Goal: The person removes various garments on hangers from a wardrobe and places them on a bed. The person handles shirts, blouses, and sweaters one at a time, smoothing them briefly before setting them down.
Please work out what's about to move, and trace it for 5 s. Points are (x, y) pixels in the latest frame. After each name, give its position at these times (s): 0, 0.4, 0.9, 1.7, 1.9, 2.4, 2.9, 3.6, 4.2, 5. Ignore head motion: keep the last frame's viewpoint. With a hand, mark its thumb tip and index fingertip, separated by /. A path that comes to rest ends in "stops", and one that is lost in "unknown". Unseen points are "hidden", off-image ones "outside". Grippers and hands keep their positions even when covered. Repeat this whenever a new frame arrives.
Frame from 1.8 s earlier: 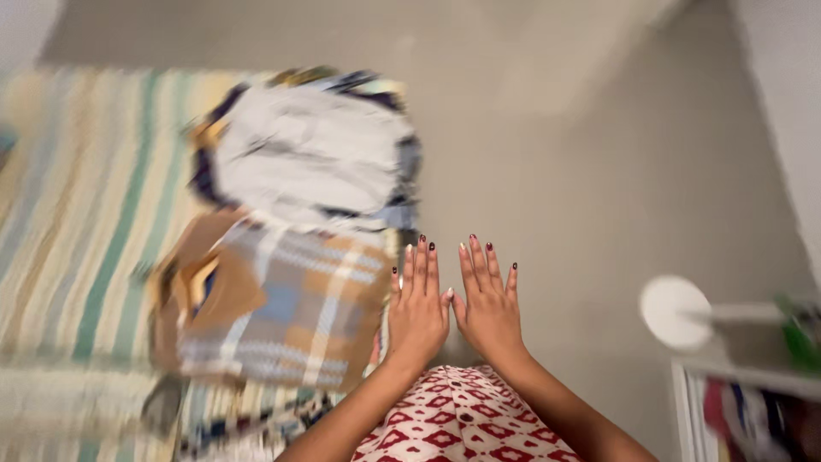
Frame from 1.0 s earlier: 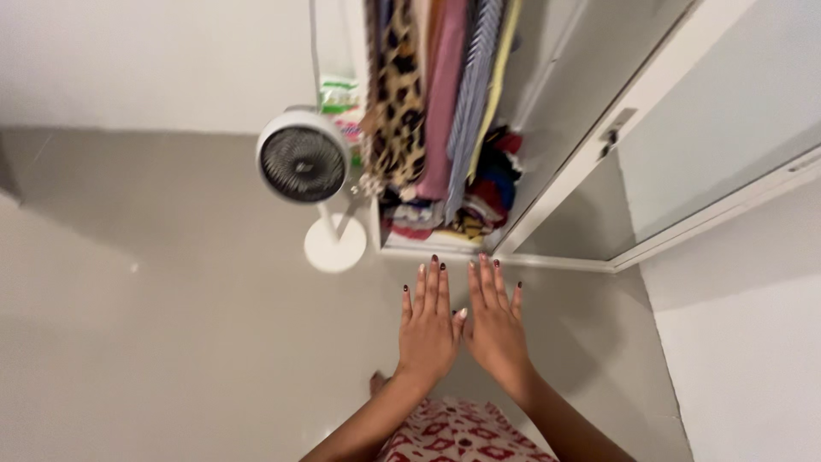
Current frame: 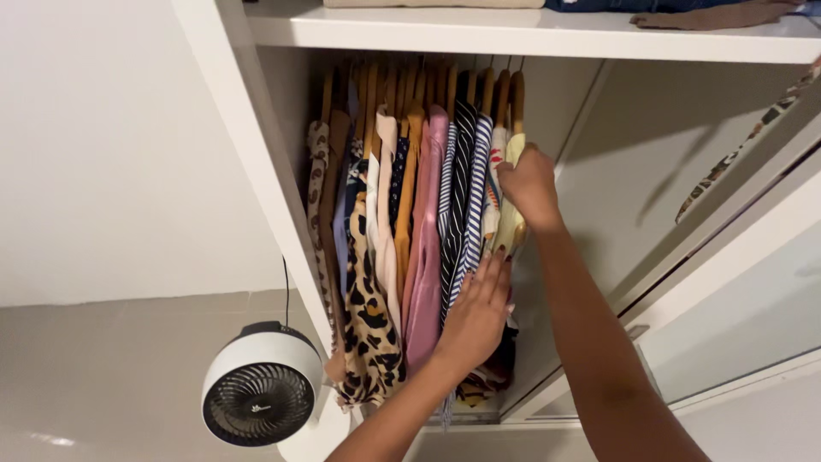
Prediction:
yellow knit vest on wooden hanger: (512, 212) (536, 190) (629, 293) (552, 366) (459, 438) outside hidden hidden outside outside
left hand: (508, 305)/(504, 263) (527, 261)/(522, 220) (556, 205)/(547, 161) (483, 324)/(484, 304) outside unknown
right hand: (504, 160)/(516, 151) (551, 156)/(551, 137) (718, 302)/(716, 257) (649, 272)/(610, 251) (539, 303)/(496, 270) unknown

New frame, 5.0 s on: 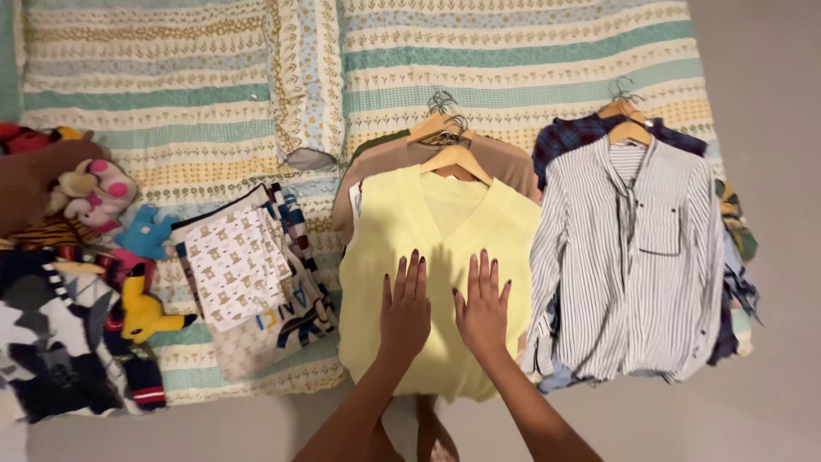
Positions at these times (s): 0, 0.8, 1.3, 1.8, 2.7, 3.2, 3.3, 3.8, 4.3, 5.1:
left hand: (426, 300)/(420, 262) outside/(502, 432) outside outside outside unknown
right hand: (456, 294)/(475, 258) outside/(554, 450) outside outside unknown

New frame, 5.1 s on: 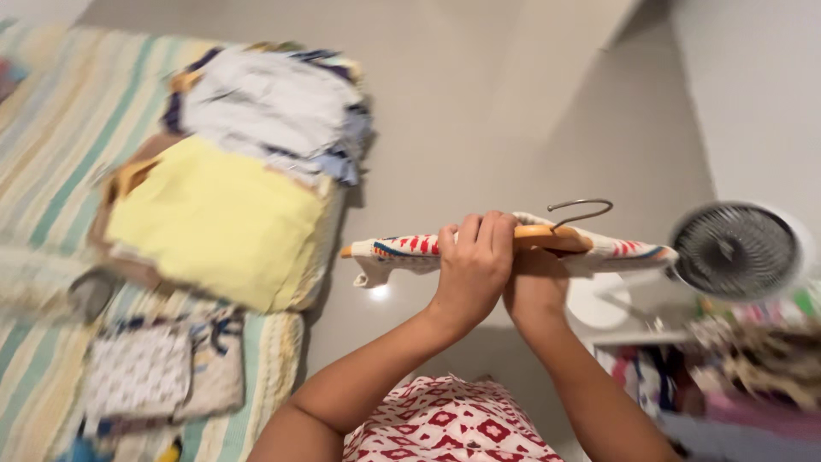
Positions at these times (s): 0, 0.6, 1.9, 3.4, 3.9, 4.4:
cream multicolor patterned vest on wooden hanger: (520, 254) (285, 231) (289, 184) (249, 200) stops
left hand: (505, 243)/(509, 218) (236, 140)/(221, 124) (173, 169)/(155, 159) (234, 146)/(196, 133) (274, 158)/(234, 138) (387, 150)/(369, 113)
right hand: (510, 254)/(516, 246) (313, 157)/(292, 136) (227, 114)/(214, 112) (244, 151)/(218, 125) (303, 153)/(293, 111) (396, 150)/(407, 105)

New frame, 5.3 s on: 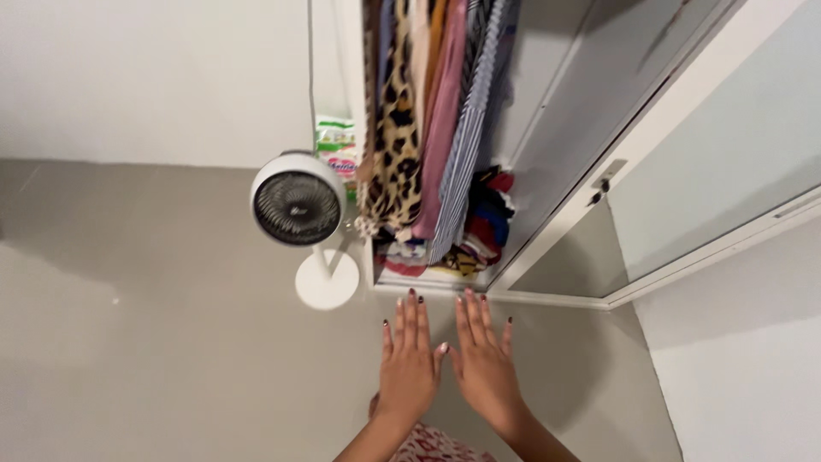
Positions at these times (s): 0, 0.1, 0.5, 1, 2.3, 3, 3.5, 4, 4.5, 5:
blue and white striped shirt on wooden hanger: (471, 128) (471, 128) (471, 128) (535, 79) (490, 207) outside outside outside outside outside
left hand: (443, 344)/(417, 302) (463, 312)/(442, 270) (520, 160)/(511, 120) outside (474, 243)/(441, 234) outside outside outside outside outside
right hand: (450, 346)/(459, 296) (470, 314)/(481, 268) (529, 162)/(543, 119) (578, 17)/outside (493, 99)/(487, 84) (127, 419)/(87, 434) outside outside outside outside

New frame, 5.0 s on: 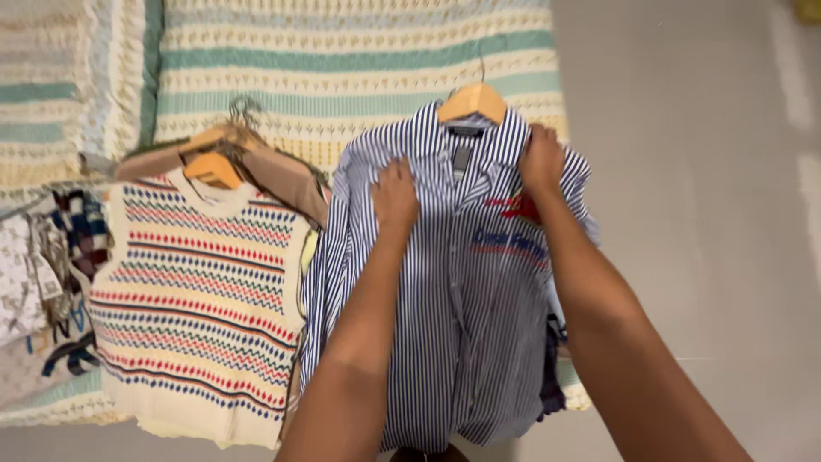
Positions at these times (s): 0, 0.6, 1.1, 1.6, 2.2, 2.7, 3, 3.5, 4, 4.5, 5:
left hand: (405, 184)/(401, 158) (428, 269)/(422, 239) (390, 314)/(374, 274) (295, 460)/(228, 448) outside outside outside unknown
right hand: (531, 142)/(532, 127) (493, 154)/(508, 119) (482, 318)/(502, 278) (393, 378)/(387, 317) outside outside outside unknown

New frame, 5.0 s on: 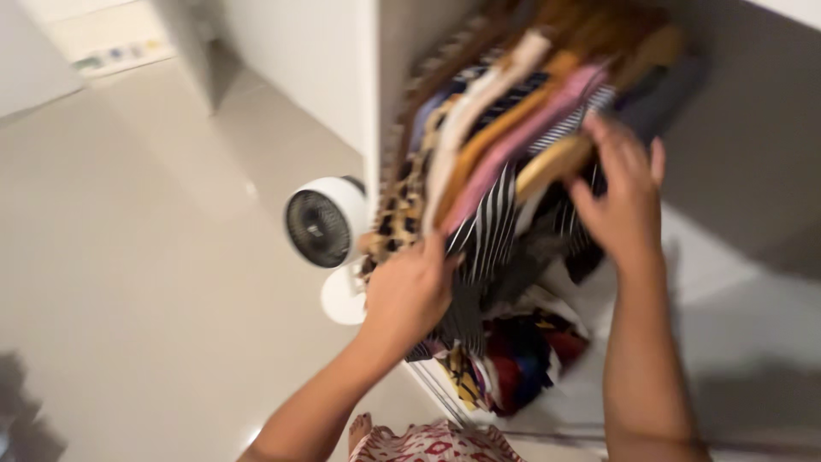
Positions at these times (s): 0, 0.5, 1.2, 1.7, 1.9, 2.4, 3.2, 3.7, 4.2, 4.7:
black pinstriped shirt on wooden hanger: (507, 237) (362, 329) (148, 360) (34, 350) outside outside outside outside outside outside
left hand: (457, 257)/(435, 248) (187, 395)/(162, 382) outside outside outside outside outside outside outside outside
right hand: (576, 184)/(593, 123) (289, 287)/(262, 253) outside outside outside outside outside outside outside outside

